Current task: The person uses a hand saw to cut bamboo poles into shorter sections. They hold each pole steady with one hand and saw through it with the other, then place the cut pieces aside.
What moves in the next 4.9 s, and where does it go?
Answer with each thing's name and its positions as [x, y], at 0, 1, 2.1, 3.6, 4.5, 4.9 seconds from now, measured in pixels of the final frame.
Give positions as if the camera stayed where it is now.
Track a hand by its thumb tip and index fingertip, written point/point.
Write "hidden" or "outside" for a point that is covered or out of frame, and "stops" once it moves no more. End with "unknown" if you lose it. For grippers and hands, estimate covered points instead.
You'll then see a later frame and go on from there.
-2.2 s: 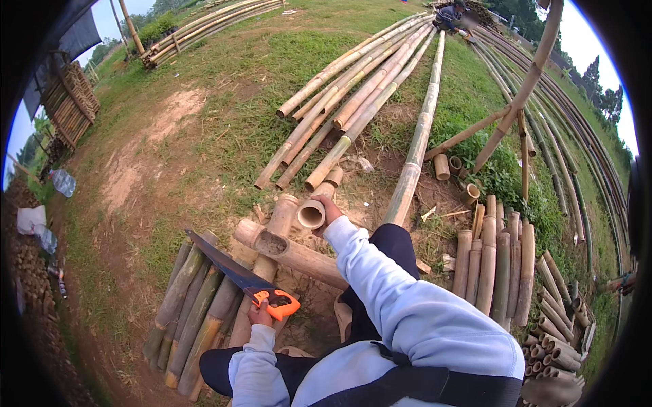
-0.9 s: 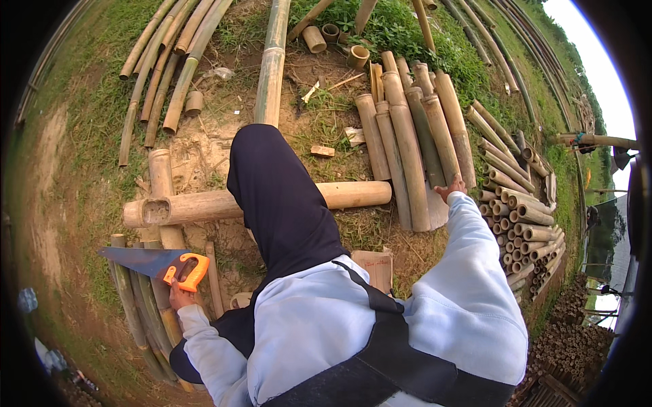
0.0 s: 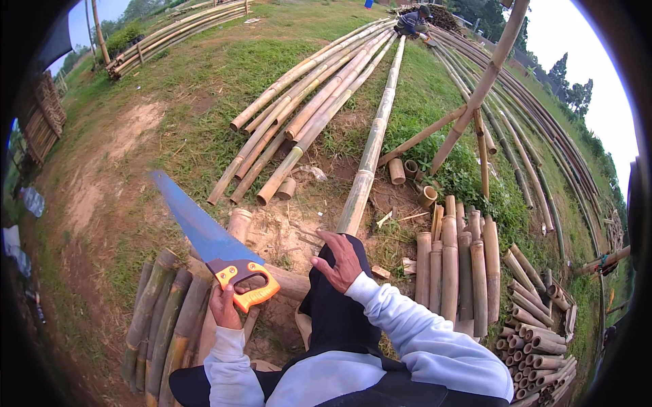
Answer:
hand saw with orange handle: [219, 247] [335, 182] [398, 206] [377, 179] [414, 185] [401, 172]
long bamboo pole: [271, 120] [271, 120] [258, 115] [202, 173] [197, 158] [185, 213]
left hand: [227, 285]/[232, 279] [251, 211]/[242, 204] [200, 202]/[192, 198] [165, 260]/[141, 246] [144, 250]/[138, 241] [136, 361]/[128, 349]
right hand: [312, 261]/[321, 231] [345, 225]/[348, 215] [407, 243]/[411, 240] [406, 212]/[409, 208] [437, 224]/[439, 217] [425, 205]/[427, 197]

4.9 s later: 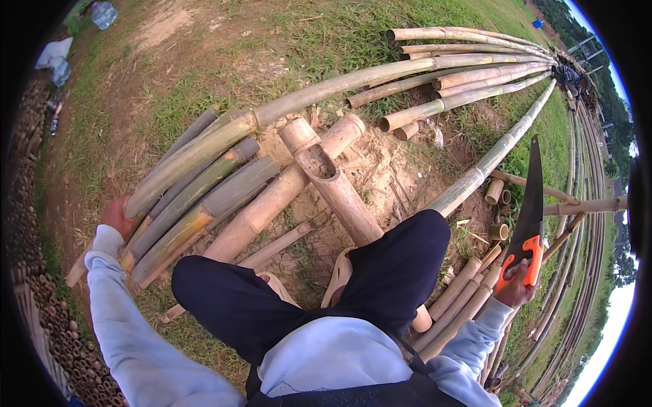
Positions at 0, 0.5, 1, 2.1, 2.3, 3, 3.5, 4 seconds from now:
hand saw with orange handle: [529, 219] [492, 147] [407, 125] [398, 141] [391, 143] [312, 176] [252, 196] [249, 197]
long bamboo pole: [326, 90] [286, 138] [254, 166] [254, 166] [254, 166] [267, 151] [282, 144] [284, 142]
thin bamboo measuring stick: [250, 263] [250, 263] [211, 289] [152, 234] [144, 230] [182, 205] stops
left hand: [137, 220]/[134, 201] [162, 238]/[153, 221] [251, 296]/[247, 289] [155, 249]/[137, 230] [151, 241]/[136, 224] [164, 229]/[151, 216] [172, 231]/[157, 213] [183, 224]/[169, 201]
right hand: [523, 261]/[528, 255] [510, 212]/[513, 208] [456, 185]/[455, 195] [437, 193]/[438, 188] [432, 193]/[434, 191] [349, 225]/[355, 220] [279, 246]/[283, 239] [275, 253]/[276, 245]

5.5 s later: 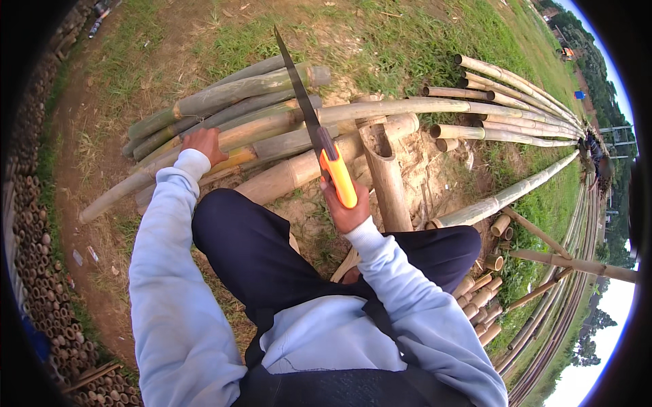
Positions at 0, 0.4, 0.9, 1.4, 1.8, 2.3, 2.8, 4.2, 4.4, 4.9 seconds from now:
hand saw with orange handle: [315, 127] [306, 113] [307, 115] [317, 151] [306, 116] [309, 113] [334, 201] [322, 173] [327, 183] [331, 182]
thin bamboo measuring stick: [226, 139] [216, 146] [163, 209] [137, 235] stops
left hand: [222, 156]/[214, 137] [221, 158]/[211, 132] [215, 183]/[212, 165] [229, 155]/[221, 139] [231, 152]/[224, 136] [234, 150]/[221, 138] [235, 135]/[219, 144] stops
right hand: [323, 195]/[325, 193] [313, 169]/[315, 169] [313, 172]/[315, 173] [326, 220]/[329, 223] [310, 177]/[314, 182] [311, 174]/[315, 173] [341, 258]/[342, 247] [331, 238]/[334, 240] [337, 248]/[340, 250] [341, 247]/[342, 242]

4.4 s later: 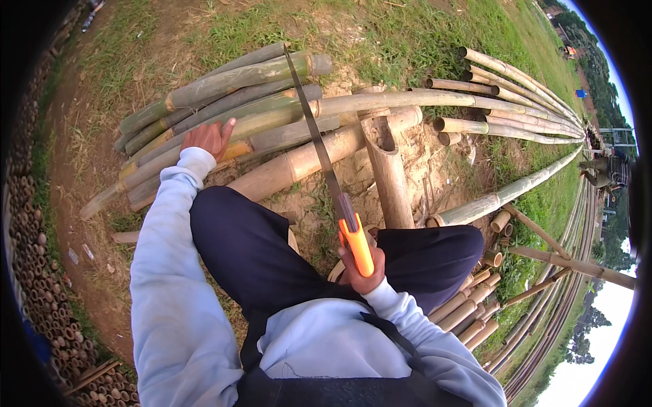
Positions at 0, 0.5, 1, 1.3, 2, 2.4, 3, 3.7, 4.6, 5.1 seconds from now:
hand saw with orange handle: [331, 178] [335, 177] [333, 180] [331, 176] [342, 201] [343, 207] [341, 205] [327, 159] [315, 121] [318, 124]
long bamboo pole: [369, 101] [371, 101] [368, 99] [371, 99] [370, 100] [369, 99] [371, 100] [370, 98] [377, 98] [405, 100]
right hand: [340, 247]/[343, 249] [344, 246]/[344, 241] [343, 248]/[345, 251] [339, 241]/[342, 243] [352, 267]/[352, 265] [356, 275]/[358, 273] [352, 270]/[355, 270] [337, 225]/[340, 224] [317, 185]/[324, 186] [320, 184]/[328, 186]

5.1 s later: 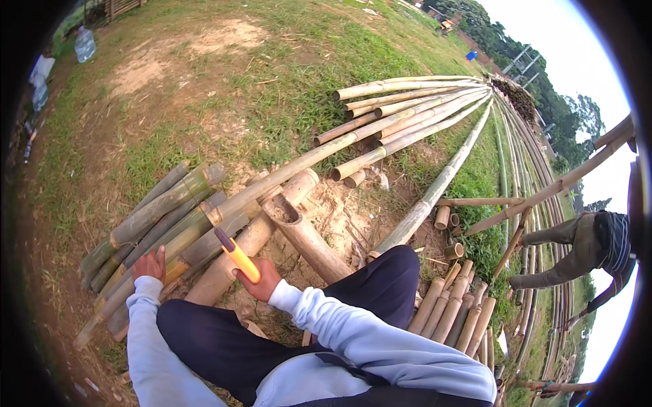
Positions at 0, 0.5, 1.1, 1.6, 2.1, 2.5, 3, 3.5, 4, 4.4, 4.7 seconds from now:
hand saw with orange handle: [217, 232] [231, 254] [211, 229] [226, 245] [253, 278] [256, 282] [252, 275] [235, 259] [230, 252] [208, 225] [266, 284]
long bamboo pole: [280, 176] [285, 171] [276, 174] [261, 185] [252, 188] [252, 189] [252, 188] [255, 187] [255, 185] [259, 183] [267, 182]
right hand: [238, 278]/[247, 276] [256, 297]/[260, 292] [235, 278]/[243, 276] [254, 294]/[261, 296] [291, 325]/[291, 319] [296, 331]/[295, 326] [285, 321]/[286, 316] [267, 303]/[272, 303] [262, 300]/[265, 297] [237, 274]/[242, 273] [297, 329]/[296, 320]

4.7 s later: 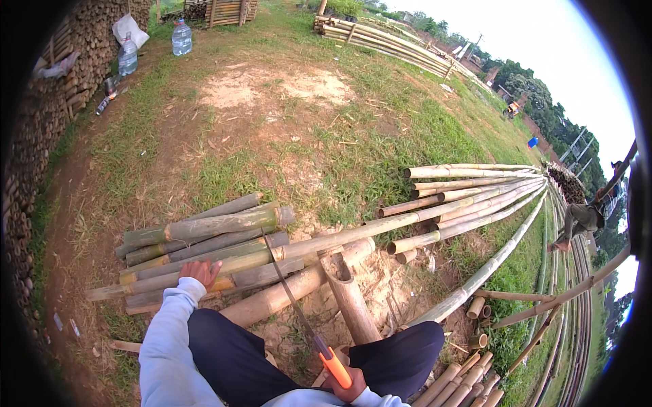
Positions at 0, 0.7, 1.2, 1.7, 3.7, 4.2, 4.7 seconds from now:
hand saw with orange handle: [307, 326] [286, 289] [301, 317] [302, 323] [298, 316] [299, 288] [360, 278]
long bamboo pole: [334, 240] [324, 243] [341, 238] [345, 236] [317, 244] [336, 227] [336, 227]
tapered greenish bamboo end piece: hidden hidden hidden hidden hidden [187, 277] [205, 231]
left hand: [219, 263]/[207, 267] [219, 260]/[207, 264] [216, 263]/[205, 268] [215, 263]/[204, 267] [212, 262]/[203, 265] [198, 267]/[189, 269] [241, 219]/[227, 223]
right hand: [319, 372]/[321, 364] [300, 335]/[304, 337] [313, 358]/[316, 357] [312, 365]/[314, 359] [310, 364]/[310, 356] [317, 342]/[319, 333] [362, 337]/[361, 337]

